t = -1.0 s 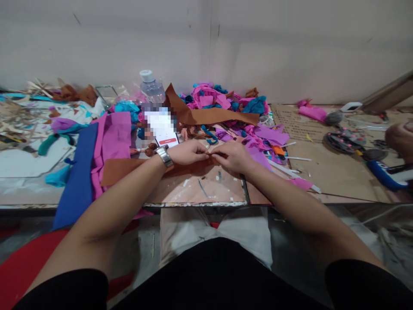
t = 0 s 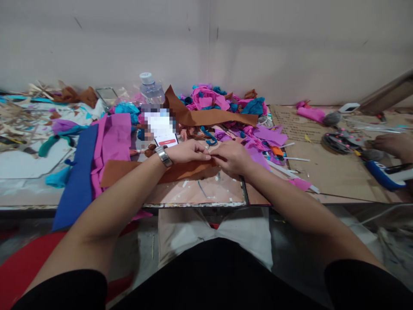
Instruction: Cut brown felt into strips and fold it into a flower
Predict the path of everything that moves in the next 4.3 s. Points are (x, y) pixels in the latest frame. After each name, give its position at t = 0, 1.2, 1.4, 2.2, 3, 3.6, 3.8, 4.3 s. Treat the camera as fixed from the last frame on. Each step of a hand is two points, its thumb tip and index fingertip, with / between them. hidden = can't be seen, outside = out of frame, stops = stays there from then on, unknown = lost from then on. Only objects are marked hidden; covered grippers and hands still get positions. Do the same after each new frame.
right hand: (214, 157)/(209, 156) (214, 157)/(208, 155) (214, 157)/(208, 156) (214, 155)/(210, 155) (214, 155)/(214, 158) (214, 155)/(213, 156) (213, 156)/(213, 157) (216, 158)/(216, 159)

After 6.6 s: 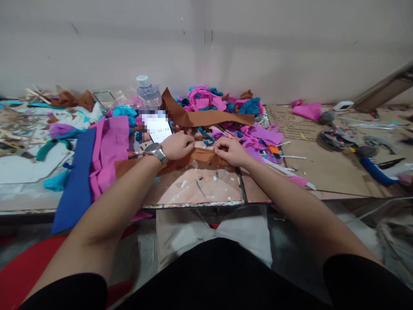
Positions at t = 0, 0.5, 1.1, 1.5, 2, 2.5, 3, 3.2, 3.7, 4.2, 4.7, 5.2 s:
brown felt strip: (179, 164) (178, 171) (177, 172) (176, 172) (176, 171) (178, 171) (177, 171) (176, 171) (175, 172) (174, 170) (177, 173) (175, 174)
left hand: (194, 145)/(191, 150) (207, 156)/(199, 160) (207, 159)/(203, 163) (208, 156)/(205, 160) (208, 156)/(207, 158) (208, 157)/(208, 159) (207, 156)/(207, 159) (204, 158)/(203, 160) (202, 159)/(203, 162) (200, 156)/(199, 158) (206, 159)/(205, 161) (206, 163)/(202, 165)
right hand: (217, 152)/(217, 153) (213, 154)/(212, 155) (212, 159)/(210, 160) (212, 158)/(211, 160) (212, 156)/(210, 157) (214, 156)/(212, 158) (216, 157)/(214, 158) (216, 158)/(215, 161) (215, 147)/(213, 148) (218, 141)/(220, 149) (210, 159)/(209, 159) (211, 159)/(208, 160)

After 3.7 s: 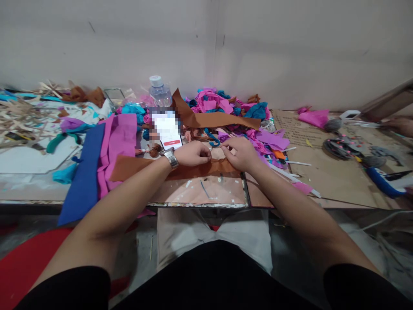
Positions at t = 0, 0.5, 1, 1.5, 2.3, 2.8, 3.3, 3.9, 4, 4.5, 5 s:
left hand: (208, 160)/(208, 163) (206, 157)/(205, 159) (212, 160)/(210, 162) (211, 164)/(207, 166) (210, 168)/(206, 168) (212, 160)/(209, 165) stops
right hand: (222, 149)/(220, 150) (224, 143)/(225, 151) (215, 160)/(215, 161) (216, 161)/(213, 162) (216, 162)/(210, 161) (216, 161)/(211, 162) (216, 161)/(212, 161) (218, 158)/(216, 159) (218, 158)/(216, 158) stops

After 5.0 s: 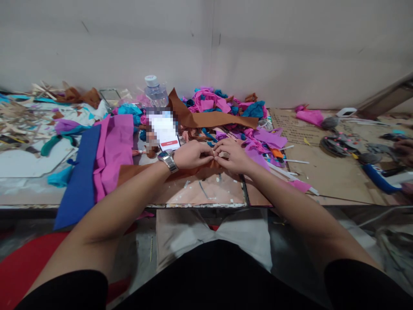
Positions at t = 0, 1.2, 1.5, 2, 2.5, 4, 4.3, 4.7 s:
left hand: (213, 158)/(211, 160) (209, 159)/(205, 161) (205, 156)/(201, 159) (196, 153)/(195, 157) (213, 159)/(206, 164) (210, 157)/(208, 159) (211, 160)/(207, 164) (212, 161)/(210, 164)
right hand: (216, 157)/(217, 159) (221, 156)/(221, 159) (225, 153)/(225, 154) (226, 152)/(227, 153) (218, 159)/(217, 162) stops

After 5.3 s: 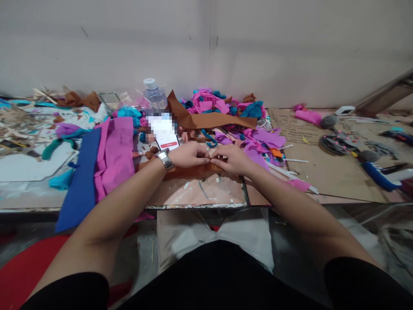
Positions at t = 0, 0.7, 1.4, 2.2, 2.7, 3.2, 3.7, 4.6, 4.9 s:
left hand: (210, 161)/(205, 165) (211, 162)/(207, 166) (212, 155)/(207, 163) (211, 158)/(206, 162) (211, 157)/(208, 160) (211, 152)/(208, 159) (211, 152)/(208, 158) (211, 155)/(210, 158) (211, 156)/(208, 160)
right hand: (212, 161)/(212, 162) (213, 160)/(210, 159) (213, 158)/(210, 158) (214, 158)/(212, 159) (215, 156)/(214, 157) (216, 154)/(213, 154) (215, 155)/(212, 155) (215, 154)/(215, 156) (218, 155)/(216, 157)

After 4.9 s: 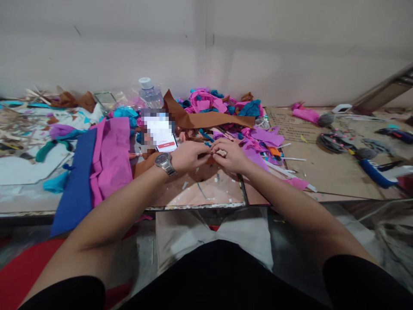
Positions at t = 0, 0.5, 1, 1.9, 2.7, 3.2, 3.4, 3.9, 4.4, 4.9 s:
left hand: (209, 156)/(206, 160) (209, 156)/(208, 160) (209, 157)/(207, 161) (211, 151)/(208, 155) (212, 153)/(213, 153) (208, 155)/(209, 158) (208, 155)/(209, 157) (203, 152)/(208, 151) (200, 153)/(206, 152) (204, 155)/(205, 159)

